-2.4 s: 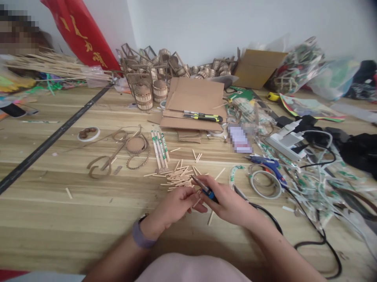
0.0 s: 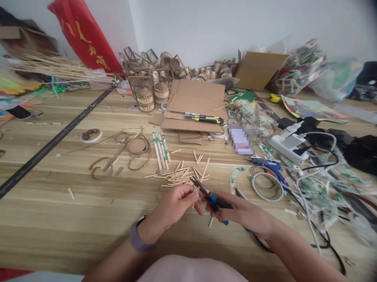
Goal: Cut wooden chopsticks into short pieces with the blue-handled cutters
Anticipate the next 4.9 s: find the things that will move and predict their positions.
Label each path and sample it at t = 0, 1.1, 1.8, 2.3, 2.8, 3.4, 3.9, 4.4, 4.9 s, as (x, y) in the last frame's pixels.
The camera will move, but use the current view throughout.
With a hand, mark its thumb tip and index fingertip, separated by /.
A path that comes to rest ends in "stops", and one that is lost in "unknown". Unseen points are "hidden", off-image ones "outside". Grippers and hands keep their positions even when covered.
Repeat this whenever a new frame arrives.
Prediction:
blue-handled cutters: (214, 201) (212, 202) (212, 201) (212, 202) (211, 202) (215, 193) (210, 184) (205, 181) (218, 182)
wooden chopstick: (202, 179) (204, 185) (205, 184) (204, 185) (204, 186) (198, 170) (198, 187) (200, 182) (204, 191)
left hand: (202, 191)/(206, 204) (204, 197)/(199, 216) (203, 196)/(197, 214) (205, 193)/(204, 204) (204, 192)/(204, 204) (195, 181)/(196, 192) (194, 190)/(194, 199) (190, 188)/(191, 193) (199, 183)/(196, 194)
right hand: (215, 216)/(204, 207) (214, 218)/(203, 209) (214, 213)/(209, 211) (217, 218)/(204, 209) (214, 218)/(205, 210) (209, 201)/(208, 199) (203, 186)/(202, 182) (200, 185)/(200, 180) (207, 186)/(207, 186)

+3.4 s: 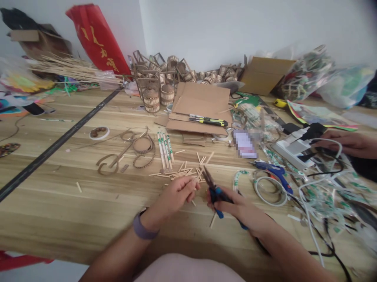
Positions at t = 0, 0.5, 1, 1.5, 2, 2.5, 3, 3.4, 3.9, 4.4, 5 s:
blue-handled cutters: (217, 193) (213, 185) (208, 182) (221, 183) (209, 190) (203, 191) (220, 193) (221, 205) (217, 203) (216, 203) (213, 199)
wooden chopstick: (201, 170) (201, 187) (203, 182) (207, 191) (197, 198) (196, 181) (195, 179) (204, 190) (206, 193) (207, 192) (205, 189)
left hand: (198, 181)/(199, 192) (197, 190)/(196, 199) (193, 188)/(193, 193) (202, 183)/(199, 194) (208, 194)/(203, 204) (201, 183)/(200, 191) (201, 181)/(200, 191) (208, 193)/(206, 204) (211, 196)/(207, 209) (210, 194)/(208, 205) (207, 190)/(202, 203)
right hand: (212, 202)/(210, 199) (206, 187)/(205, 183) (202, 185)/(203, 181) (210, 186)/(210, 186) (202, 193)/(201, 189) (193, 198)/(198, 185) (207, 198)/(209, 195) (216, 215)/(215, 214) (212, 215)/(206, 210) (215, 216)/(209, 211) (208, 209)/(206, 207)

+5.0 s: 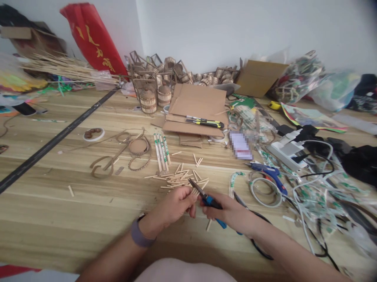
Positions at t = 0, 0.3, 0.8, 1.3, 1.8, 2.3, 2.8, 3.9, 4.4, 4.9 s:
blue-handled cutters: (210, 202) (210, 203) (210, 201) (212, 187) (205, 186) (219, 184) (204, 188) (222, 166) stops
wooden chopstick: (201, 192) (200, 193) (201, 192) (199, 193) (195, 187) (208, 193) (194, 197) hidden hidden hidden
left hand: (203, 193)/(198, 206) (202, 191)/(200, 203) (203, 190)/(201, 202) (195, 193)/(195, 203) (188, 191)/(190, 195) (195, 183)/(193, 196) (202, 194)/(198, 205) (184, 198)/(187, 202) (175, 221)/(174, 230) (175, 189)/(178, 193)
right hand: (204, 212)/(202, 210) (206, 216)/(200, 208) (202, 212)/(201, 209) (207, 189)/(204, 181) (203, 189)/(200, 187) (205, 187)/(207, 191) (198, 200)/(196, 186) (213, 168)/(218, 166) (216, 232)/(216, 232) (196, 191)/(191, 188)

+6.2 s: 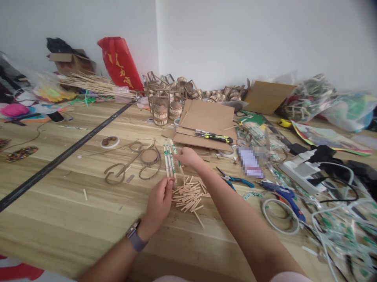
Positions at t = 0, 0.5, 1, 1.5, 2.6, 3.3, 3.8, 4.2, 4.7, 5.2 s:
green-printed chopstick wrapper: (177, 158) (205, 191) (203, 197) (189, 218) (217, 220) (251, 195) stops
wooden chopstick: hidden (209, 184) (209, 183) (179, 200) (212, 193) (216, 182) (193, 176) (191, 173) (182, 174) (184, 174)
wooden chopstick: hidden (210, 183) (211, 181) (184, 200) (211, 189) (203, 183) stops
short wooden stick: hidden hidden hidden hidden hidden (198, 204) (202, 195) (195, 198) stops
left hand: (171, 181)/(176, 184) (197, 203)/(195, 219) (200, 204)/(197, 220) (170, 175)/(172, 184) (193, 192)/(197, 199) (201, 203)/(200, 216) (203, 197)/(203, 210) (202, 195)/(203, 206) (197, 193)/(203, 201) (197, 189)/(197, 194)
right hand: (172, 157)/(174, 156) (209, 177)/(206, 183) (207, 185)/(196, 199) (186, 225)/(194, 251) (212, 207)/(214, 222) (206, 184)/(213, 192) (199, 202)/(200, 188) (195, 206)/(196, 189) (192, 203)/(192, 218) (193, 204)/(192, 218)

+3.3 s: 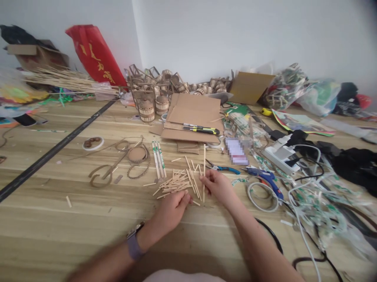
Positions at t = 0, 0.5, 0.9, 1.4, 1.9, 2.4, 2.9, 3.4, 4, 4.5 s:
blue-handled cutters: (221, 169) (221, 169) (221, 169) (221, 169) (221, 169) (221, 169) (221, 169) (230, 162) (210, 212) (208, 212)
wooden chopstick: (204, 173) (182, 170) (180, 166) (171, 169) (173, 169) (173, 170) (181, 175) (186, 178) (196, 188) (199, 192)
short wooden stick: (188, 196) (191, 187) (185, 191) (182, 191) (183, 192) (182, 193) (185, 200) (184, 201) (189, 210) (190, 213)
left hand: (191, 194)/(191, 207) (192, 188)/(194, 201) (191, 187)/(193, 197) (186, 185)/(192, 193) (185, 182)/(187, 186) (186, 184)/(186, 189) (190, 193)/(191, 200) (190, 194)/(191, 201) (199, 205)/(198, 214) (201, 208)/(199, 219)
right hand: (196, 176)/(203, 183) (188, 194)/(190, 181) (186, 198)/(185, 182) (182, 195)/(183, 209) (182, 196)/(183, 210) (191, 195)/(192, 198) (222, 177)/(219, 168) (228, 171)/(224, 167) (216, 225)/(207, 220) (212, 228)/(198, 222)

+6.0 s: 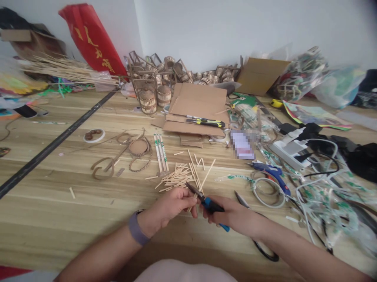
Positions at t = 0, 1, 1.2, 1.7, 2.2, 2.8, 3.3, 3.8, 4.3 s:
blue-handled cutters: (210, 204) (211, 202) (219, 194) (221, 165) (224, 167) stops
wooden chopstick: (203, 184) (205, 182) (191, 160) (202, 171) (196, 185) (198, 185) (215, 190) (199, 191) (194, 171)
left hand: (204, 199)/(199, 210) (203, 194)/(198, 206) (190, 179)/(188, 192) (192, 185)/(190, 200) (185, 187)/(189, 192) (194, 187)/(193, 198) (197, 185)/(194, 197) (205, 192)/(201, 204) (201, 181)/(198, 192)
right hand: (213, 222)/(205, 215) (209, 214)/(202, 210) (215, 199)/(210, 194) (217, 168)/(223, 160) (199, 183)/(202, 186) (198, 184)/(200, 191) (216, 188)/(215, 194) (201, 188)/(199, 187) (189, 194)/(188, 173)

